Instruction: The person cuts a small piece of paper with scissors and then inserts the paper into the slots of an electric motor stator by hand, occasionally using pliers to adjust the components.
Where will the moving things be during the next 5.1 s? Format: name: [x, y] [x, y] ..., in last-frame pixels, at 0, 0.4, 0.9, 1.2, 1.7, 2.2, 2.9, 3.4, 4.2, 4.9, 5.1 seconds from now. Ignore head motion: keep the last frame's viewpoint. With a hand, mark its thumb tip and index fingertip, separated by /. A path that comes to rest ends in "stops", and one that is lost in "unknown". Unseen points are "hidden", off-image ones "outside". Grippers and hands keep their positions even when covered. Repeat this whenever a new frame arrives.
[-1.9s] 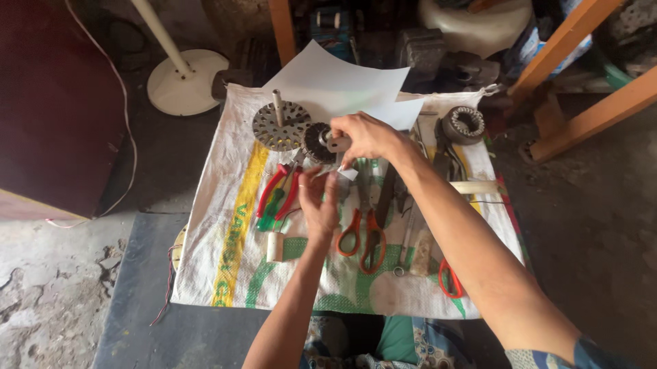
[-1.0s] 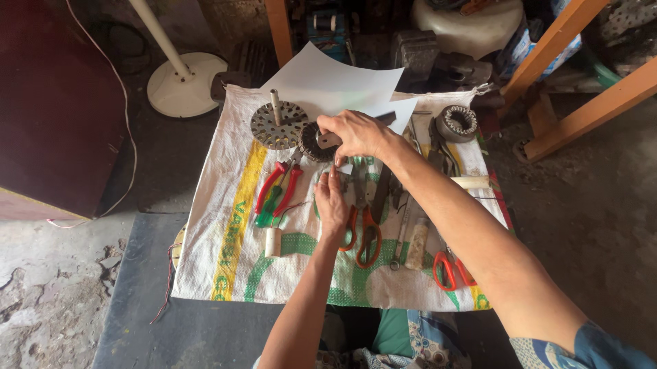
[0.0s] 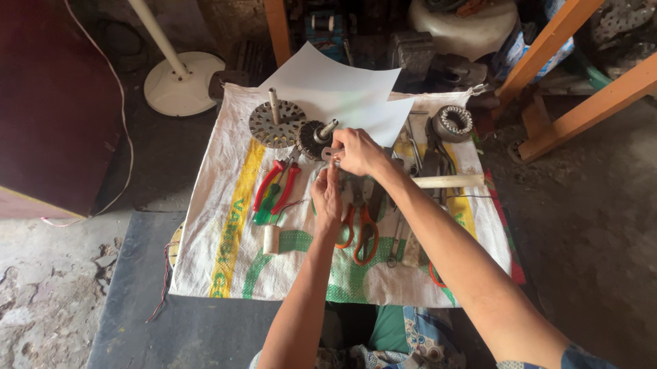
small white paper piece: [337, 164] [336, 170] [335, 170] [331, 168] [341, 158] [350, 150] [346, 145] [337, 166] [340, 166] [331, 164] [331, 165]
flat steel ruler: [357, 155] [358, 162] [356, 163] [359, 160] [384, 159] [381, 160] [379, 158] [372, 160] [368, 152] [356, 151] [357, 155]
left hand: [329, 166]/[340, 171] [333, 174]/[338, 172] [336, 174]/[342, 170] [334, 172]/[338, 171] [345, 180]/[349, 174] [334, 177]/[339, 173] [333, 170]/[335, 170] stops
right hand: [345, 157]/[340, 154] [336, 164]/[341, 155] [336, 164]/[339, 157] [339, 163]/[340, 154] [368, 149]/[372, 148] [359, 153]/[358, 149] [351, 153]/[348, 150] [347, 172]/[348, 164] [351, 165]/[353, 155] [332, 159]/[328, 156] [332, 158]/[332, 155]

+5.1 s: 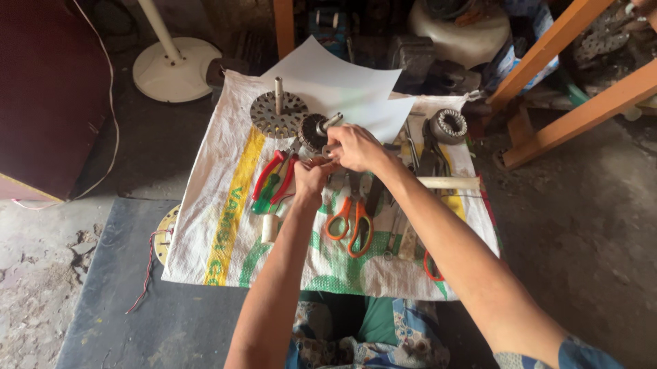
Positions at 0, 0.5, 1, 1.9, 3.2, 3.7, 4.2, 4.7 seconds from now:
small white paper piece: [334, 159] [336, 156] [336, 159] [334, 159] [342, 154] [348, 152] [350, 158] [353, 149]
flat steel ruler: [361, 150] [358, 147] [359, 146] [362, 145] [373, 192] stops
left hand: [337, 163]/[337, 160] [339, 162]/[337, 161] [341, 161]/[338, 160] [338, 163]/[335, 163] [340, 144]/[338, 138] [340, 148]/[341, 150] [345, 157]/[347, 158] [343, 150]/[346, 150]
right hand: [336, 152]/[336, 148] [334, 147]/[338, 146] [334, 155]/[340, 150] [333, 149]/[337, 147] [348, 149]/[347, 146] [351, 147]/[348, 144] [358, 153]/[353, 152] [354, 153]/[356, 154]

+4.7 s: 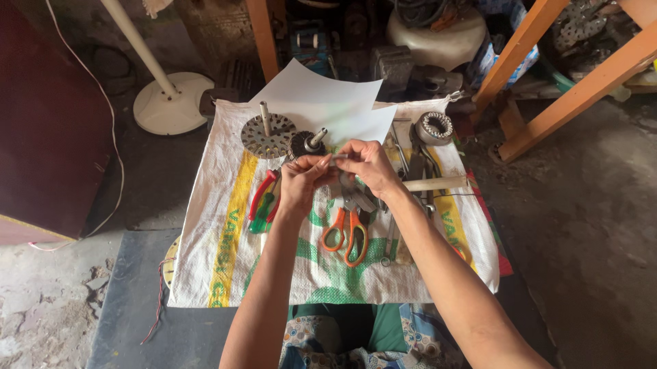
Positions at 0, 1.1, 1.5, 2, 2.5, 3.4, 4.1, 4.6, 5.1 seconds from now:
small white paper piece: [336, 159] [332, 163] [330, 161] [333, 159] [329, 160] [333, 151] [332, 160] [332, 166] [325, 173]
left hand: [326, 161]/[329, 160] [325, 165]/[325, 165] [321, 165]/[324, 162] [326, 159]/[327, 159] [328, 158]/[327, 163] [323, 154]/[320, 144] [334, 150]/[332, 151] [329, 154]/[326, 157] [320, 158]/[318, 167]
right hand: [336, 162]/[338, 163] [328, 168]/[330, 167] [331, 164]/[331, 164] [331, 162]/[332, 163] [331, 161]/[334, 164] [332, 142]/[333, 147] [344, 139]/[342, 144] [333, 159]/[331, 160] [326, 163]/[326, 164]

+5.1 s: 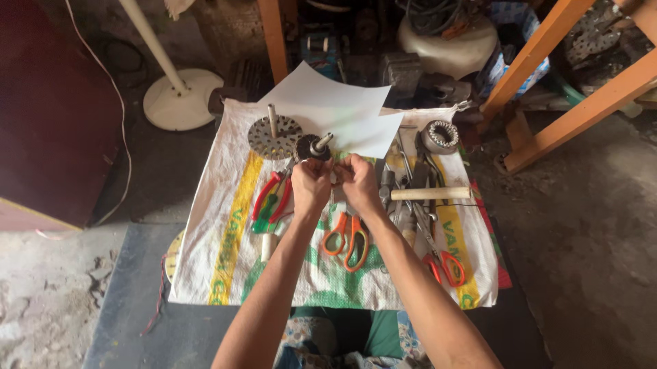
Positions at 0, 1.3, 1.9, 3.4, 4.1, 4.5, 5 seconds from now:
flat steel ruler: hidden hidden [355, 198] [360, 178] [362, 174] [364, 170] [366, 170]
left hand: [330, 161]/[327, 169] [330, 169]/[327, 172] [328, 167]/[318, 169] [328, 174]/[331, 174] [335, 183]/[333, 176] stops
right hand: [335, 167]/[335, 167] [337, 167]/[339, 169] [357, 164]/[355, 164] [338, 170]/[341, 165] stops

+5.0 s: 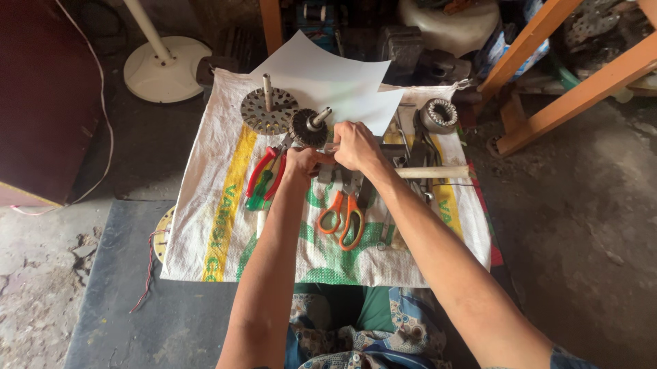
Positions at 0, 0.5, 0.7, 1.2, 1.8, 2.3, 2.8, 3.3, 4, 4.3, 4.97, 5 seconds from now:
small white paper piece: [328, 151] [328, 151] [327, 151] [327, 152] [327, 151] [323, 152] [339, 153] [344, 137] [335, 149] stops
flat steel ruler: [364, 149] [360, 146] [360, 146] [358, 153] [360, 150] [370, 172] [368, 184] [365, 195] [365, 195] [365, 195] [358, 153] [356, 153]
left hand: [331, 159]/[321, 148] [332, 159]/[323, 147] [331, 159]/[322, 151] [332, 160]/[323, 148] [332, 158]/[324, 150] [337, 151]/[323, 144] [329, 131]/[326, 145] [317, 135]/[323, 144] [333, 155]/[332, 156] stops
right hand: [339, 150]/[339, 146] [336, 147]/[341, 143] [332, 145]/[341, 143] [332, 151]/[338, 145] [333, 143]/[338, 142] [350, 158]/[358, 156] [338, 153]/[337, 153] [344, 145]/[344, 144] [344, 146]/[341, 145] [350, 150]/[349, 146] [339, 136]/[339, 133] [335, 138]/[334, 134]

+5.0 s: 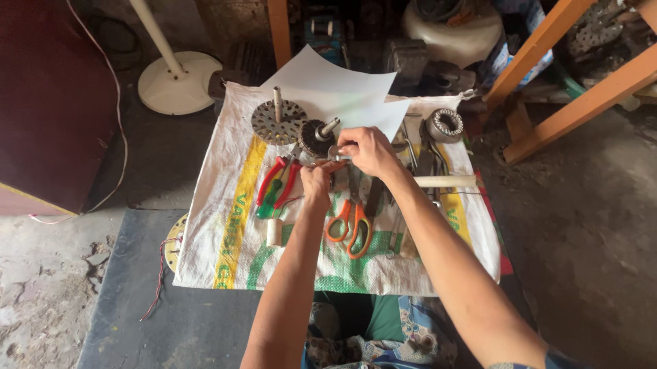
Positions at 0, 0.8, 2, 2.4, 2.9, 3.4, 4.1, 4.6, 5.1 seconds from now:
flat steel ruler: [363, 161] [359, 151] [364, 188] stops
left hand: [337, 163]/[338, 159] [333, 164]/[336, 160] [344, 163]/[336, 162] [324, 156]/[325, 161] [338, 156]/[338, 157] [347, 163]/[343, 163] [342, 166]/[340, 163] [345, 165]/[346, 155] [347, 150]/[348, 151]
right hand: [342, 146]/[341, 142] [338, 150]/[342, 145] [346, 157]/[345, 150] [347, 158]/[344, 152] [354, 159]/[350, 151] [353, 162]/[353, 158] [355, 164]/[353, 162] [357, 159]/[358, 157] [358, 155]/[358, 152]

